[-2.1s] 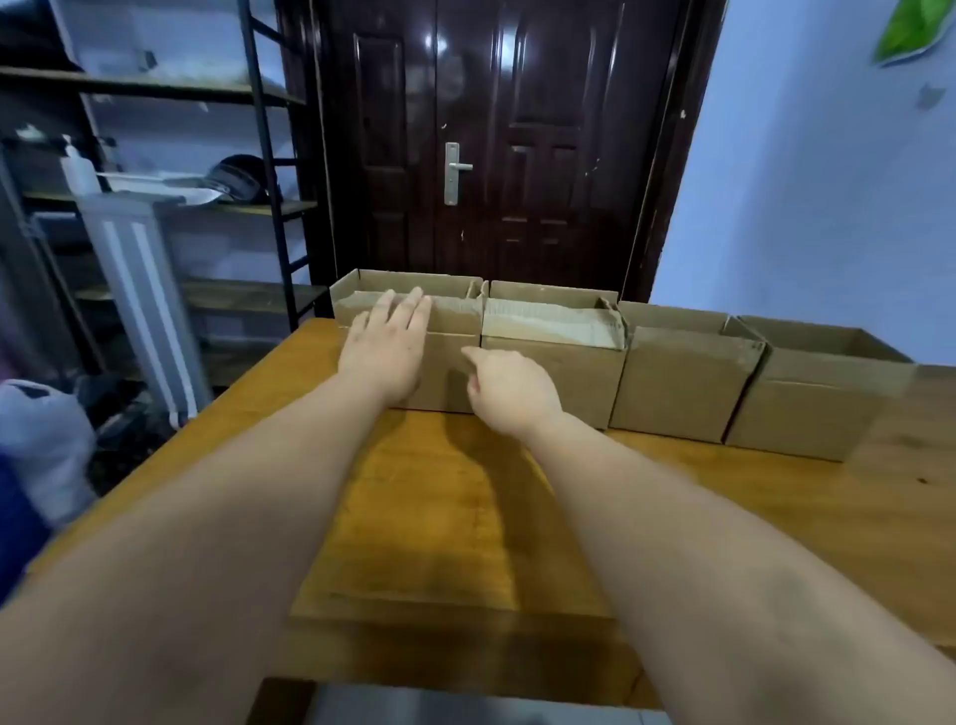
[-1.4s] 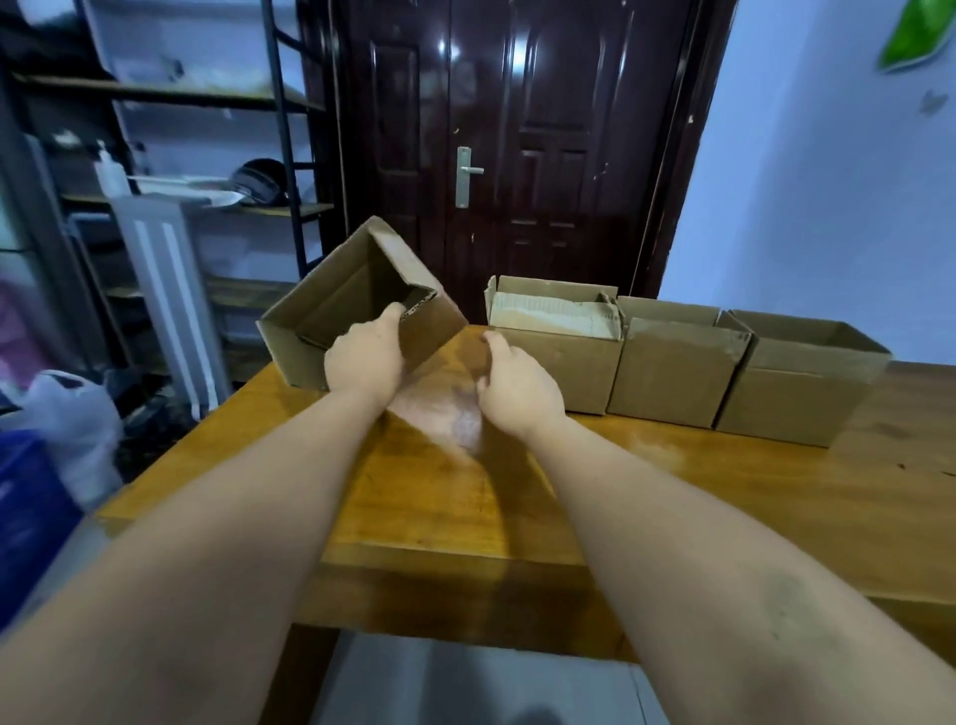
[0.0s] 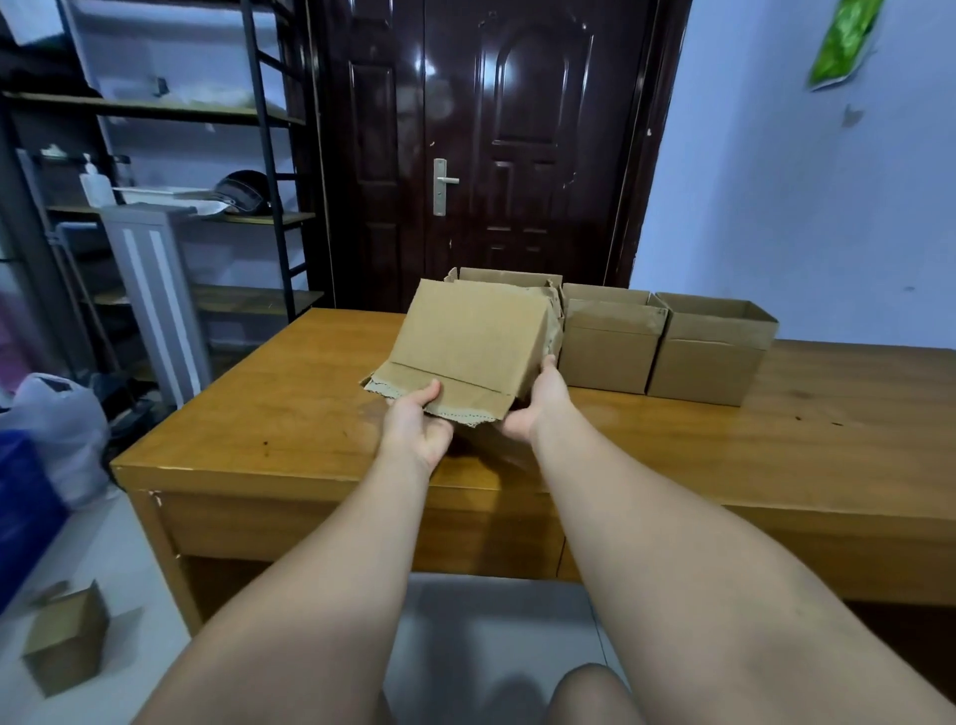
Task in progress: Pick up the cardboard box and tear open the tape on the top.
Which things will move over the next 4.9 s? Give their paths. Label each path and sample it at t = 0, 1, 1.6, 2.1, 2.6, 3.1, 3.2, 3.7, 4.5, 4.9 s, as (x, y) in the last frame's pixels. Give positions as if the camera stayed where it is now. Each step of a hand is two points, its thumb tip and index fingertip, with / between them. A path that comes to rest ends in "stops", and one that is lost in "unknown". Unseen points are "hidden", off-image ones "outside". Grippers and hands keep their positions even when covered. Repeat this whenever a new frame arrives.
brown cardboard box: (466, 350) (456, 353) (455, 390) (456, 384) (457, 379) (462, 386) (461, 388) (472, 418) (484, 422) (483, 422)
strip of clear packing tape: hidden hidden (457, 327) (459, 326) (462, 315) (470, 318) (469, 325) (484, 351) (484, 361) (484, 361)
left hand: (444, 388)/(427, 365) (428, 404)/(425, 393) (418, 451)/(421, 443) (425, 439)/(403, 410) (413, 291)/(390, 285) (405, 312)/(385, 324) (402, 312)/(397, 320) (423, 352)/(420, 363) (434, 336)/(427, 362) (433, 340)/(424, 365)
right hand: (547, 343)/(504, 375) (522, 365)/(514, 407) (532, 400)/(537, 429) (540, 416)/(534, 422) (538, 408)/(523, 387) (548, 413)/(525, 390) (544, 413)/(518, 398) (539, 320)/(533, 345) (529, 343)/(533, 356) (526, 346)/(533, 361)

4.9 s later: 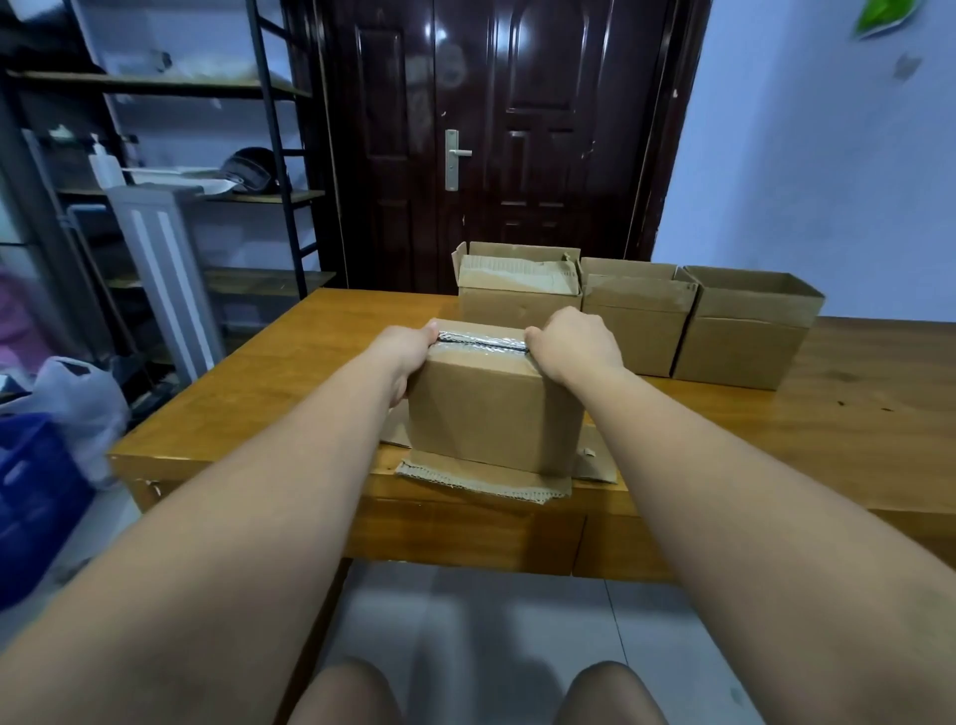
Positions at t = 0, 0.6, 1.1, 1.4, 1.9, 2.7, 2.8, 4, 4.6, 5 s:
strip of clear packing tape: (482, 341) (482, 341) (482, 341) (482, 341) (482, 341) (482, 341) (482, 341) (429, 334) stops
left hand: (438, 320)/(430, 347) (436, 324)/(416, 341) (445, 331)/(432, 352) (445, 327)/(425, 357) (445, 329)/(434, 360) (441, 329)/(437, 351) (441, 330)/(438, 357) (386, 319)/(405, 332) (417, 296)/(419, 291) (418, 309)/(428, 290)
right hand: (540, 325)/(548, 342) (559, 330)/(583, 356) (571, 350)/(557, 339) (575, 344)/(561, 333) (571, 339)/(579, 341) (523, 318)/(537, 320) (448, 328)/(484, 330) (431, 370)/(459, 316) (432, 362)/(459, 317) (459, 333)/(459, 318)

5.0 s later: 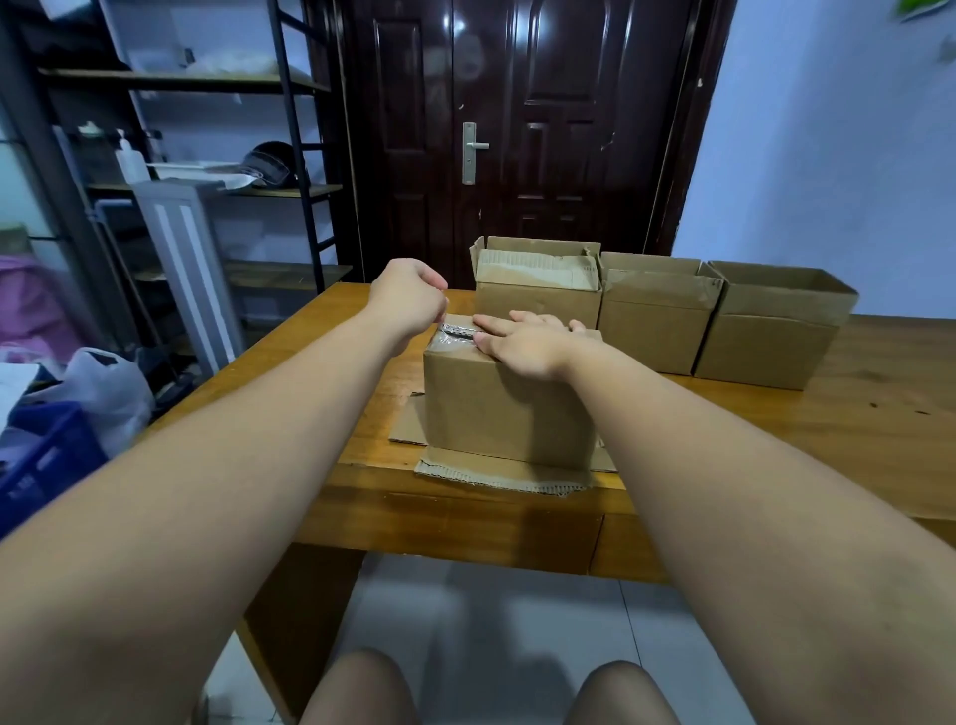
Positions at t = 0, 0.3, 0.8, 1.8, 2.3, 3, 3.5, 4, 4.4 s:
brown cardboard box: (508, 407) (508, 408) (509, 409) (510, 407) (513, 404) (534, 406) stops
strip of clear packing tape: (454, 326) (473, 334) (494, 305) (518, 313) (586, 330) (604, 338) (632, 362) hidden hidden
left hand: (436, 305)/(446, 286) (469, 293)/(490, 284) (469, 294)/(492, 280) (499, 317)/(495, 318) (483, 317)/(491, 316) (536, 323)/(519, 322) (568, 324)/(526, 320) (560, 329)/(525, 321) (558, 326)/(524, 319)
right hand: (477, 329)/(476, 314) (472, 330)/(477, 312) (451, 325)/(466, 343) (525, 305)/(506, 326) (607, 292)/(599, 277) (621, 332)/(610, 321) (639, 349)/(627, 377) (671, 406)/(659, 385) (632, 334)/(613, 371)

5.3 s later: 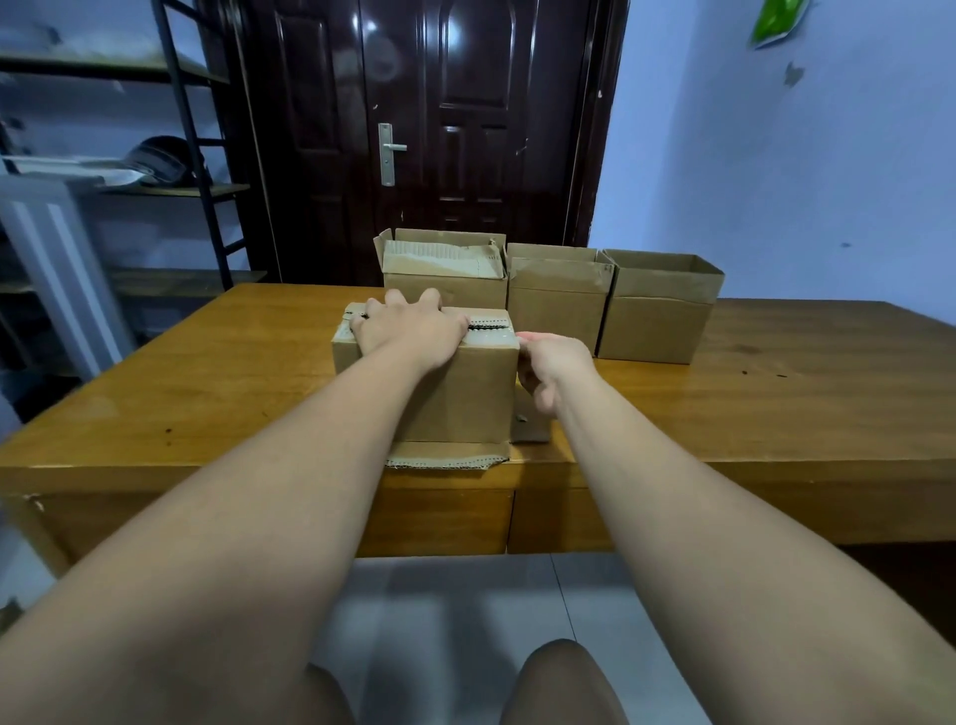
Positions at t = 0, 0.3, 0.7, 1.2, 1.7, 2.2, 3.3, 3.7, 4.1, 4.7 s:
strip of clear packing tape: (521, 341) (522, 323) (498, 260) (516, 316) (519, 330) (511, 324) (527, 344) (491, 327) (477, 329) (461, 289)
left hand: (457, 311)/(430, 307) (458, 312)/(430, 306) (502, 321)/(437, 306) (467, 314)/(439, 298) (472, 314)/(435, 312) (471, 314)/(434, 311) (463, 314)/(432, 312) (469, 312)/(435, 313) (462, 309)/(445, 315) (480, 303)/(458, 338)
right hand: (512, 350)/(502, 338) (542, 323)/(539, 294) (510, 256)/(495, 259) (532, 316)/(511, 310) (519, 329)/(510, 332) (507, 326)/(504, 346) (532, 346)/(526, 351) (488, 317)/(509, 324) (481, 319)/(496, 310) (460, 266)/(461, 274)

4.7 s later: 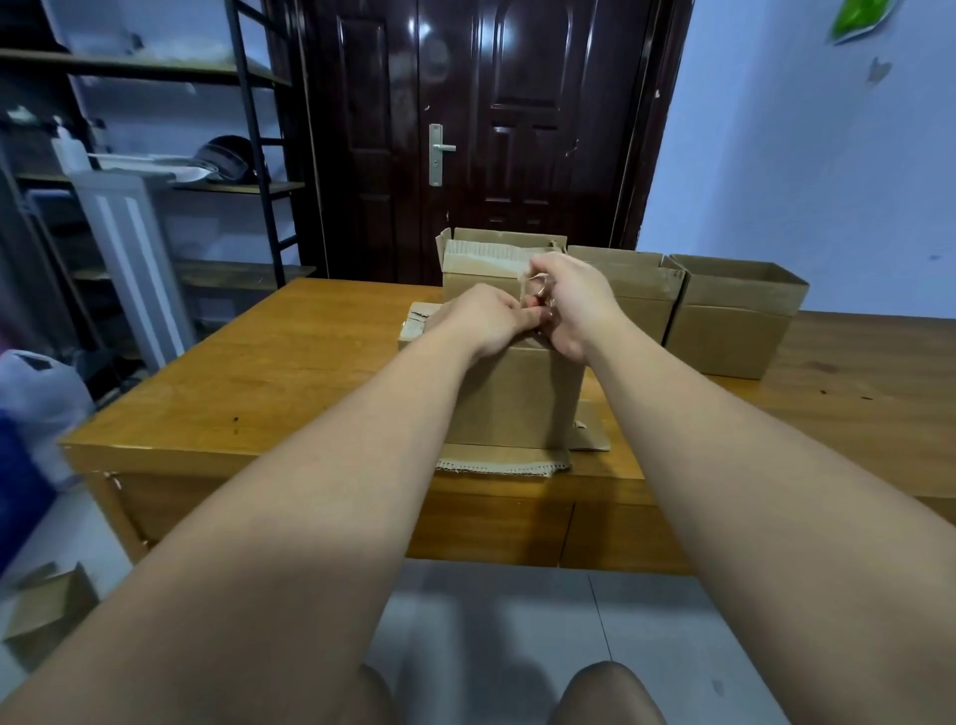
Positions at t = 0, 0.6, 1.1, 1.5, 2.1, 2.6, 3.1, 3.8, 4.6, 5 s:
brown cardboard box: (502, 392) (503, 392) (485, 391) (482, 391) (481, 389) (480, 391) (479, 389) (480, 390) (482, 387) (497, 391)
strip of clear packing tape: (532, 292) (521, 282) (420, 233) (408, 313) (392, 333) (384, 338) (380, 344) (375, 352) (447, 301) (486, 274)
left hand: (550, 307)/(525, 342) (505, 294)/(505, 305) (416, 268)/(419, 264) (415, 305)/(395, 341) (370, 323)/(376, 320) (361, 330)/(358, 319) (395, 327)/(395, 318) (366, 347)/(365, 339) (313, 333)/(334, 315) (473, 265)/(472, 248)
right hand: (531, 268)/(534, 277) (546, 266)/(544, 272) (467, 308)/(472, 307) (449, 311)/(449, 312) (450, 311)/(451, 308) (453, 310)/(452, 307) (454, 308)/(453, 306) (456, 307)/(452, 305) (456, 310)/(451, 314) (485, 302)/(483, 270)

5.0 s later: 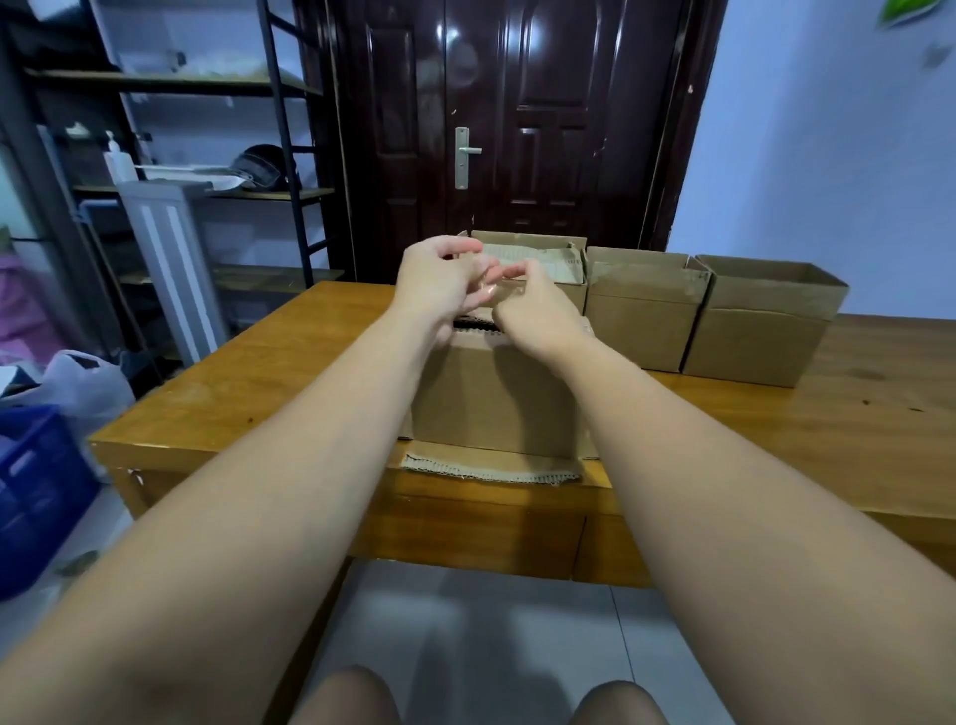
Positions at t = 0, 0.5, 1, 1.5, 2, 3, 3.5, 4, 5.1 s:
brown cardboard box: (496, 396) (496, 396) (496, 396) (489, 400) (464, 396) (429, 375) (429, 368) (461, 371) (495, 352)
strip of clear packing tape: (496, 277) (536, 282) hidden hidden hidden hidden hidden hidden hidden
left hand: (482, 268)/(483, 250) (520, 267)/(543, 257) (484, 267)/(507, 275) (460, 250)/(483, 259) (417, 279)/(441, 242) (320, 348)/(332, 332) (378, 235)/(404, 294) (402, 339)/(441, 318) (374, 266)/(385, 255)
right hand: (495, 306)/(493, 273) (516, 288)/(542, 268) (495, 318)/(543, 219) (479, 314)/(496, 320) (455, 308)/(465, 329) (418, 294)/(428, 302) (404, 294)/(423, 280) (509, 314)/(501, 333) (593, 243)/(585, 262)

